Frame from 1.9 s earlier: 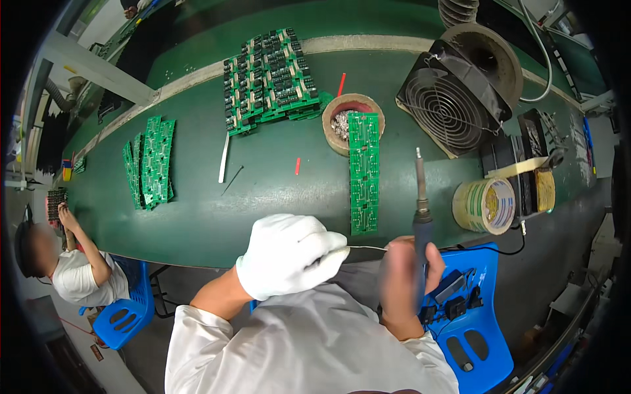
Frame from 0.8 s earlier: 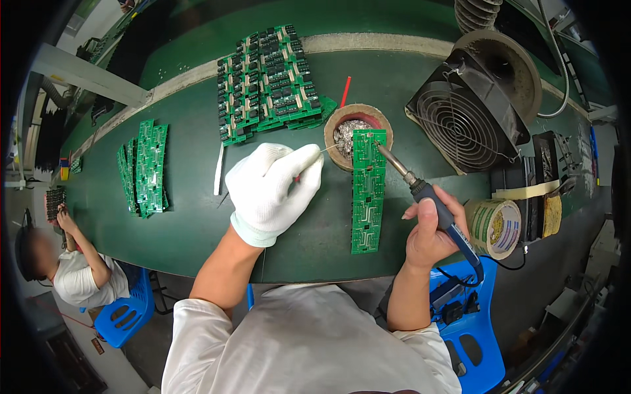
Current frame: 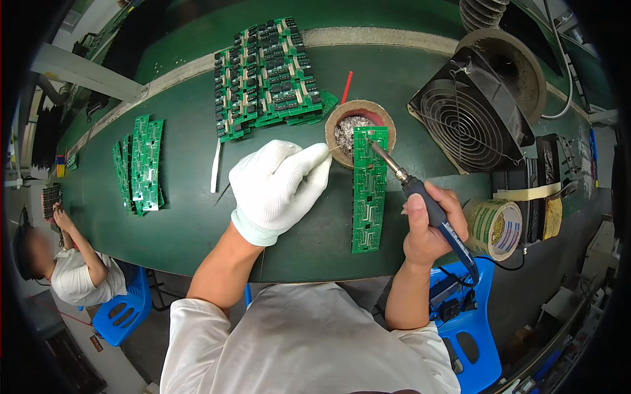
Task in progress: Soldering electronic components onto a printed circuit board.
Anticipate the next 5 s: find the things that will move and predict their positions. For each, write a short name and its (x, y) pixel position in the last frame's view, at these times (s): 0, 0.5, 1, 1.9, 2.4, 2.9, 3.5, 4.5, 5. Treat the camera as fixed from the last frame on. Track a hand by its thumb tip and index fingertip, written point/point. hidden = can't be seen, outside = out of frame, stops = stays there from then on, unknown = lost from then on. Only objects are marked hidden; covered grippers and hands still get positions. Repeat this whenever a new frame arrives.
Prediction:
soldering iron with blue handle: (413, 187) (410, 190) (408, 190) (450, 219) (403, 192) (416, 196) (414, 214) (410, 251) (404, 249)
thin solder wire: (332, 149) (330, 148) (329, 148) (329, 149) (331, 148) (327, 147) (336, 169) (331, 209) (332, 207)
right hand: (408, 196)/(423, 185) (403, 196)/(421, 188) (404, 196)/(421, 186) (439, 232)/(466, 220) (394, 207)/(417, 187) (402, 210)/(425, 194) (408, 229)/(429, 211) (402, 262)/(423, 249) (395, 259)/(413, 247)

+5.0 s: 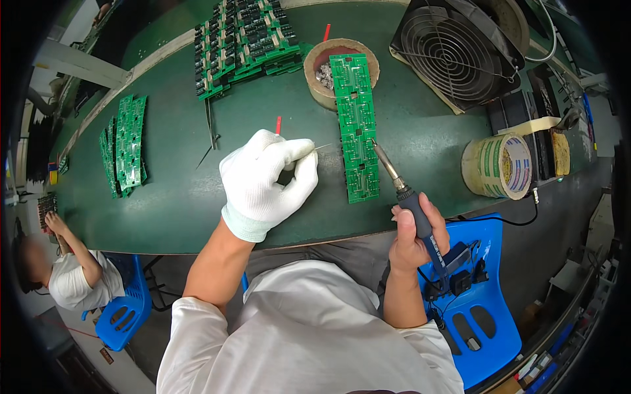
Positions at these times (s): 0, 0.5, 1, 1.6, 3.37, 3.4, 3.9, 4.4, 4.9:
soldering iron with blue handle: (407, 199) (405, 189) (399, 187) (518, 236) (405, 223) (405, 224) (405, 224) (406, 222) (421, 229)
thin solder wire: (318, 148) (321, 145) (325, 144) (321, 147) (341, 184) stops
left hand: (300, 155)/(308, 149) (304, 156)/(312, 148) (306, 154)/(314, 146) (302, 156)/(309, 148) (322, 191)/(332, 185) stops
right hand: (398, 212)/(417, 196) (397, 205)/(415, 187) (392, 203)/(408, 184) (504, 242)/(522, 236) (399, 234)/(415, 220) (399, 234)/(415, 220) (400, 236)/(418, 221) (399, 236)/(416, 220) (404, 240)/(424, 224)

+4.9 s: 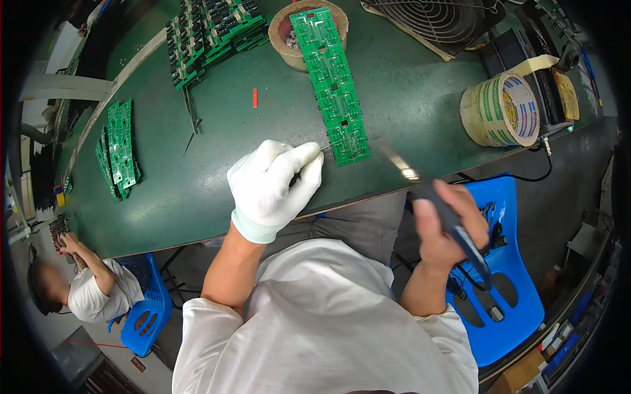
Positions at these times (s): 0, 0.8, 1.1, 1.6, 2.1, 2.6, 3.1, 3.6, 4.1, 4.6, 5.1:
soldering iron with blue handle: (424, 189) (471, 176) (423, 163) (413, 154) (418, 137) (402, 118) (397, 117) (396, 117) (528, 177) (406, 113) (400, 113)
thin solder wire: (324, 149) (303, 136) (305, 102) (318, 107) (309, 98) (308, 81) (312, 82) (307, 82) (301, 82) (316, 79) hidden
left hand: (306, 157)/(313, 152) (288, 147)/(292, 136) (284, 118)/(288, 105) (298, 122)/(307, 108) (290, 113)/(296, 101) (291, 101)/(294, 84) (294, 99)/(298, 85) unknown
right hand: (406, 203)/(425, 182) (458, 191)/(481, 175) (413, 180)/(432, 160) (406, 167)/(425, 149) (410, 152)/(428, 133) (396, 134)/(415, 114) (394, 131)/(413, 111) (397, 133)/(415, 114) (522, 195)/(537, 186) (405, 128)/(420, 110) (398, 127)/(415, 110)

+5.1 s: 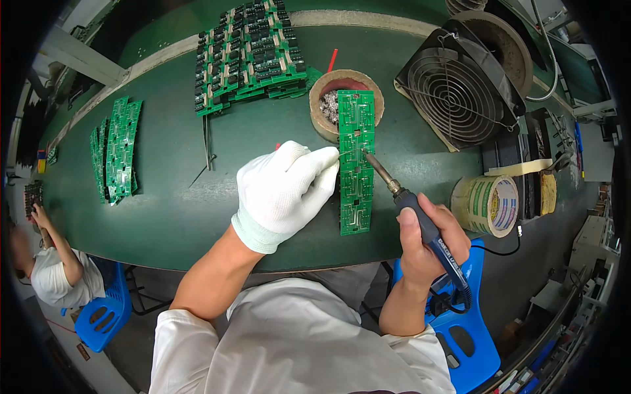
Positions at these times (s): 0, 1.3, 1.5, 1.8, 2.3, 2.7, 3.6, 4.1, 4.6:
soldering iron with blue handle: (405, 200) (409, 163) (408, 162) (410, 161) (408, 161) (409, 161) (488, 251) (453, 202) (448, 200)
thin solder wire: hidden (340, 110) (342, 112) (345, 113) (346, 114) (345, 113) (312, 85) (302, 56) (253, 258)
right hand: (400, 211)/(418, 200) (403, 177)/(422, 162) (403, 177)/(422, 160) (407, 174)/(424, 156) (404, 175)/(424, 157) (406, 176)/(426, 160) (473, 256)/(492, 250) (438, 216)/(461, 203) (438, 214)/(458, 200)

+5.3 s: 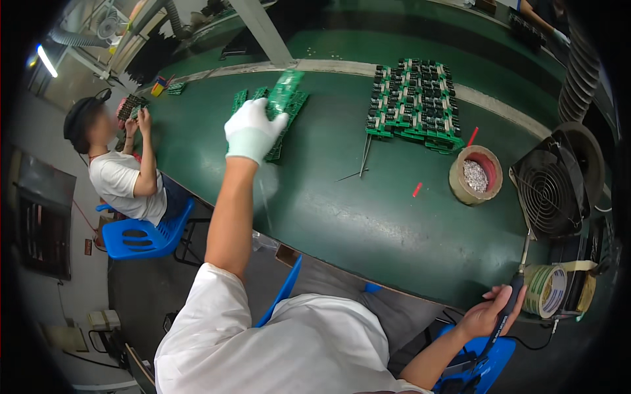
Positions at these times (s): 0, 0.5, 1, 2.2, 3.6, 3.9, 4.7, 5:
soldering iron with blue handle: (518, 280) (512, 278) (507, 279) (503, 235) (498, 255) (498, 251) (500, 238) (502, 242)
thin solder wire: (264, 197) (280, 225) (389, 66) (396, 154) (402, 138) (400, 137) (400, 142) (403, 144)
long green circuit board: (281, 101) (287, 123) stops
long green circuit board: (437, 98) (436, 95) (417, 91) (424, 203) (429, 200) (426, 195) (429, 198) (431, 200)
left hand: (280, 119)/(266, 107) (432, 136)/(436, 118) (372, 108)/(388, 86) (370, 185)/(391, 172) (372, 169)/(395, 150) (372, 169)/(395, 151) (372, 174)/(395, 157) (376, 176)/(398, 161)
right hand: (506, 291)/(521, 281) (502, 288)/(518, 281) (490, 287)/(513, 280) (467, 240)/(508, 238) (467, 247)/(498, 261) unknown

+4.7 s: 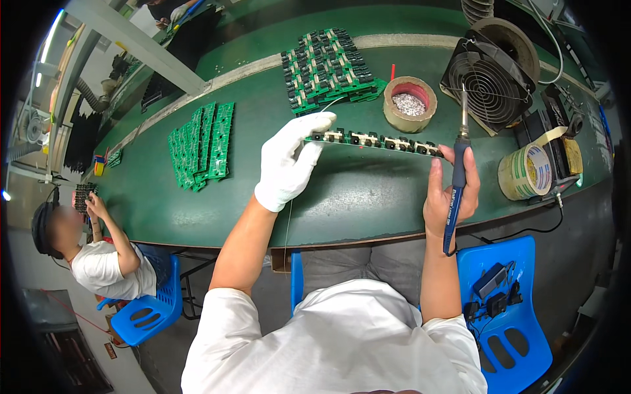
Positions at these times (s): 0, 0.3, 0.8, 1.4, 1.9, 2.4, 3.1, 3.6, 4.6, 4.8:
soldering iron with blue handle: (461, 147) (466, 150) (464, 145) (458, 146) (453, 147) (462, 144) (469, 127) stops
thin solder wire: (327, 106) (331, 107) (331, 110) (335, 117) (340, 123) (338, 110) (305, 114) (299, 114) (299, 104) (299, 102)
long green circuit board: (377, 143) (379, 144) (380, 144) (381, 146) (378, 154) (416, 161) (376, 140) (370, 136) (372, 129) (372, 128)
left hand: (315, 147)/(328, 122) (320, 147)/(332, 124) (320, 149)/(332, 125) (322, 156)/(336, 132) (325, 163)/(338, 141) (352, 168)/(347, 131) (312, 151)/(312, 127) (309, 151)/(307, 128) unknown

